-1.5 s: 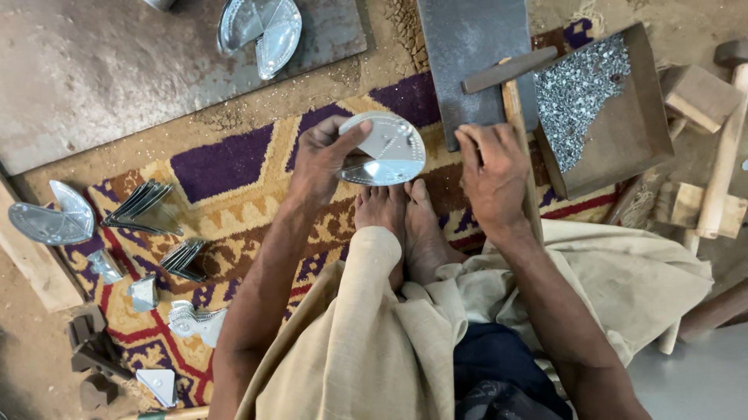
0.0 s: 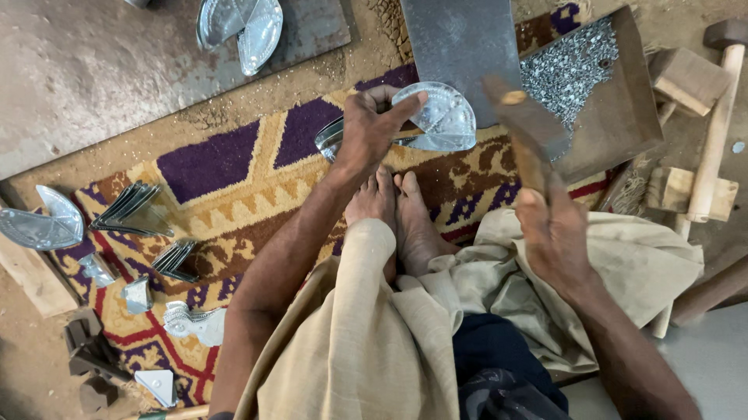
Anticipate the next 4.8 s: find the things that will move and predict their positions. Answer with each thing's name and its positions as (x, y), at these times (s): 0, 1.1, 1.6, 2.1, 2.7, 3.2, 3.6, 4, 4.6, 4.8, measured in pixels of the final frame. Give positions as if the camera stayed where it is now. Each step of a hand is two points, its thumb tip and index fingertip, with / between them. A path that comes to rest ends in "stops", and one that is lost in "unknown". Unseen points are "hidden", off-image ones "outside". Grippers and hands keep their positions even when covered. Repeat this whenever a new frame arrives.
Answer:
wooden-handled cross-peen hammer: (528, 157) (499, 128) (491, 106) (497, 105) (497, 105) (497, 105) (497, 105) (497, 105) (502, 114) (534, 114)
folded embossed metal corner piece: (435, 118) (423, 109) (237, 16) stops
folded embossed metal corner piece: (331, 139) (331, 139) (331, 139) (331, 139) (347, 139) (319, 95) (362, 128) (400, 146) (402, 117) (415, 106)
left hand: (419, 100)/(418, 106) (410, 90)/(408, 97) (230, 5)/outside (359, 159)/(327, 126) (333, 143)/(326, 133) (330, 121)/(322, 108) (382, 133)/(382, 120) (413, 151)/(414, 131) (391, 106)/(392, 112) (407, 94)/(406, 107)
right hand: (525, 188)/(517, 187) (507, 164)/(500, 193) (520, 130)/(500, 159) (553, 129)/(556, 124) (570, 134)/(578, 129) (463, 90)/(480, 48) (445, 152)/(483, 100) (437, 157)/(439, 142) (489, 150)/(514, 137) (517, 153)/(519, 163)

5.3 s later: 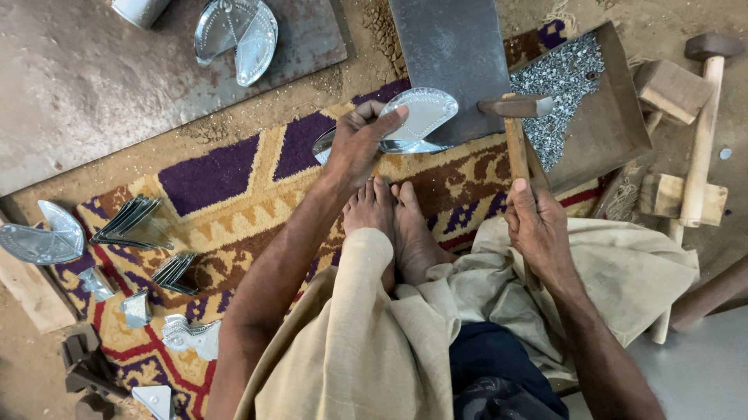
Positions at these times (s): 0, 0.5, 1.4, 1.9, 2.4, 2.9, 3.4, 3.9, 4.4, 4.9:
wooden-handled cross-peen hammer: (517, 152) (488, 151) (512, 151) (497, 136) (497, 136) (497, 136) (507, 132) (510, 154) (507, 153) (501, 146)
folded embossed metal corner piece: (416, 120) (418, 120) (419, 115) (337, 112) (364, 99) (378, 103) (409, 104) (415, 105) (417, 103) (418, 97)
left hand: (401, 111)/(399, 120) (407, 110)/(402, 121) (403, 107)/(399, 116) (336, 87)/(341, 82) (360, 98)/(348, 81) (372, 100)/(364, 96) (408, 99)/(405, 89) (412, 100)/(408, 92) (416, 94)/(412, 84) (415, 92)/(408, 83)
right hand: (521, 183)/(511, 209) (509, 187)/(506, 190) (504, 187)/(498, 203) (536, 103)/(547, 94) (558, 121)/(585, 101) (450, 114)/(487, 66) (495, 170)/(502, 170) (518, 195)/(504, 211) (508, 184)/(503, 177) (490, 179)/(493, 189)

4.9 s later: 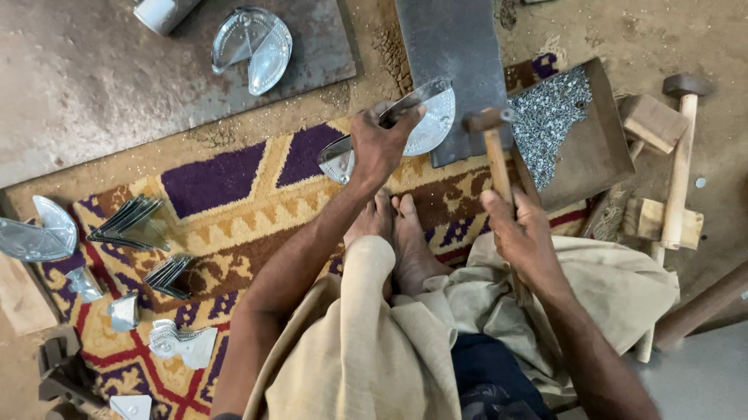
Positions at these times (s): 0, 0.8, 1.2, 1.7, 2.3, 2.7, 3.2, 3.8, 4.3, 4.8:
wooden-handled cross-peen hammer: (498, 166) (495, 148) (498, 146) (498, 146) (498, 146) (514, 148) (526, 176) (523, 150) (492, 161) (484, 135)
folded embossed metal corner piece: (421, 117) (401, 109) (392, 133) (404, 136) (402, 153) (427, 145) (431, 142) (431, 140) (428, 139) (252, 48)
left hand: (419, 111)/(412, 103) (395, 105)/(388, 96) (372, 115)/(368, 126) (389, 121)/(389, 122) (392, 136)/(387, 146) (416, 133)/(414, 140) (421, 128)/(417, 136) (421, 128)/(416, 136) (419, 132)/(414, 136) (242, 38)/(193, 20)
right hand: (488, 196)/(490, 206) (510, 164)/(488, 193) (528, 134)/(536, 130) (562, 142)/(563, 136) (456, 152)/(486, 116) (509, 195)/(514, 205) (529, 212)/(519, 208) (523, 201)/(517, 218) (495, 199)/(493, 223) (511, 155)/(491, 181)

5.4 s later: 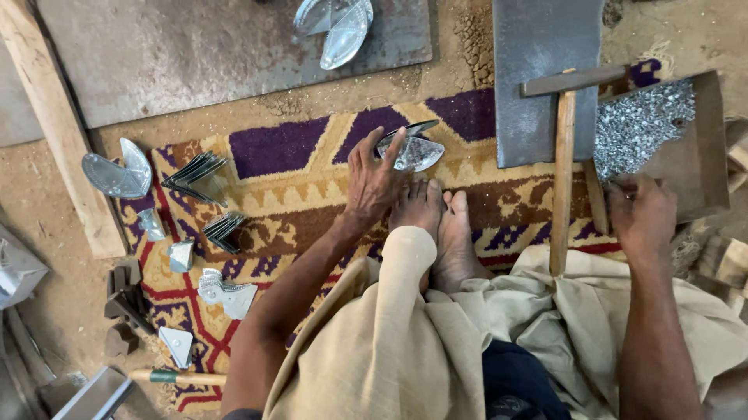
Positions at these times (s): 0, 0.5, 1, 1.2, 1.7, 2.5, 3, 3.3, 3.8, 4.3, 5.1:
wooden-handled cross-peen hammer: (565, 142) (565, 142) (565, 142) (565, 142) (565, 142) (566, 144) (595, 177) (600, 178) (590, 178) (670, 192) (572, 150)
folded embossed metal corner piece: (411, 147) (429, 155) (449, 119) (466, 135) (507, 151) (512, 133) (508, 131) (510, 132) (507, 131) (506, 124) (456, 123)
left hand: (411, 174)/(402, 131) (395, 148)/(392, 146) (414, 139)/(402, 106) (428, 136)/(432, 123) (472, 157)/(477, 140) (466, 125)/(465, 126) (473, 117)/(471, 126) (476, 121)/(471, 131) (478, 122)/(471, 133) (471, 113)/(465, 122) (425, 87)/(428, 96)
right hand: (613, 196)/(618, 185) (628, 199)/(634, 196) (617, 178)/(624, 172) (544, 140)/(552, 131) (488, 187)/(514, 154) (547, 181)/(575, 172) (588, 216)/(571, 240) (597, 231)/(574, 248) (578, 221)/(577, 225) (594, 222)/(588, 231) (613, 119)/(619, 120)

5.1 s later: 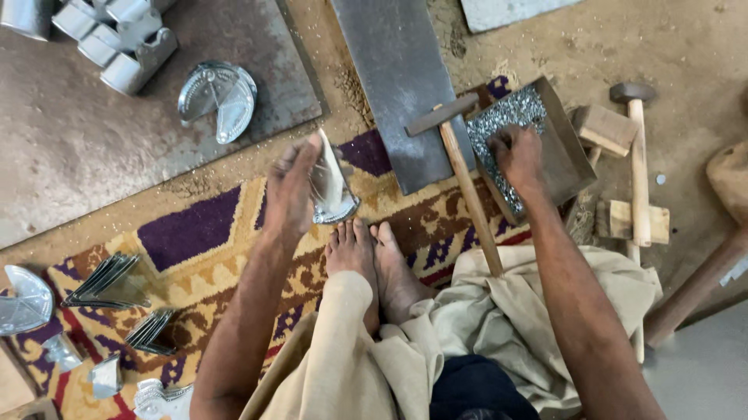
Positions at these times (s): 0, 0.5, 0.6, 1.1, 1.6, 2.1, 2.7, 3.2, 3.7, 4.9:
wooden-handled cross-peen hammer: (459, 167) (459, 167) (459, 167) (459, 167) (470, 177) (471, 194) (454, 179) (557, 189) (455, 169) (454, 169)
folded embossed metal corner piece: (327, 175) (338, 164) (342, 158) (358, 154) (377, 144) (384, 148) (385, 147) (384, 144) (365, 140) (366, 180)
left hand: (317, 141)/(323, 147) (332, 155)/(329, 145) (336, 159)/(327, 144) (351, 151)/(348, 145) (376, 141)/(370, 129) (381, 142)/(376, 141) (381, 141)/(376, 133) (382, 137)/(376, 129) (360, 137)/(350, 126) (353, 164)/(355, 169)
right hand: (486, 130)/(491, 130) (507, 151)/(533, 129) (494, 145)/(525, 121) (442, 182)/(483, 153) (475, 210)/(472, 226) (473, 223)/(461, 212) (464, 212)/(468, 220) (501, 218)/(491, 232) (473, 189)/(455, 217) (433, 151)/(452, 114)

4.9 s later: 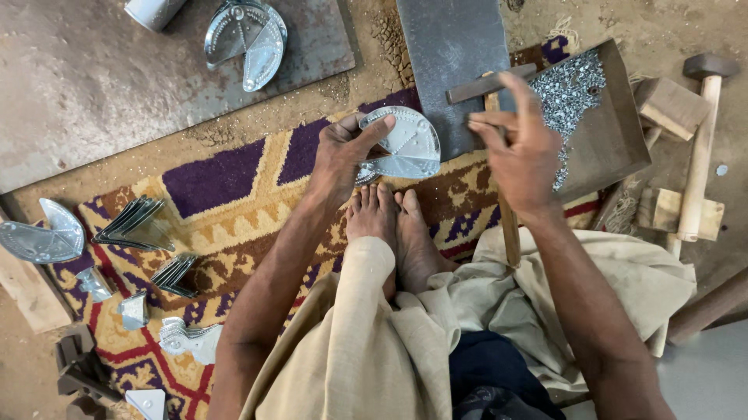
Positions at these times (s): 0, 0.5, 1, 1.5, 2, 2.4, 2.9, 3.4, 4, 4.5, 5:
wooden-handled cross-peen hammer: (496, 135) (496, 135) (524, 159) (507, 161) (640, 197) (499, 138) (500, 131) (500, 131) (500, 131) (510, 128) (524, 150)
folded embossed metal corner piece: (400, 142) (417, 146) (431, 137) (432, 135) (431, 135) (413, 128) (240, 41) (248, 48) stops
folded embossed metal corner piece: (366, 173) (366, 173) (366, 173) (366, 173) (366, 173) (366, 173) (366, 173) (348, 152) (381, 134) (420, 126) (427, 123)
left hand: (387, 123)/(388, 129) (404, 128)/(404, 133) (419, 119)/(417, 128) (418, 120)/(416, 129) (421, 117)/(417, 129) (404, 104)/(402, 111) (232, 34)/(166, 5) (335, 141)/(332, 134) (358, 122)/(360, 128) (401, 116)/(399, 122) (410, 112)/(407, 119)
right hand: (476, 115)/(505, 75) (481, 165)/(520, 139) (531, 198)/(519, 219) (516, 201)/(509, 205) (594, 222)/(571, 209) (498, 169)/(491, 197) (540, 135)/(536, 147) (569, 139)/(567, 142) (462, 123)/(472, 114) (499, 171)/(511, 175) (534, 194)/(518, 217)

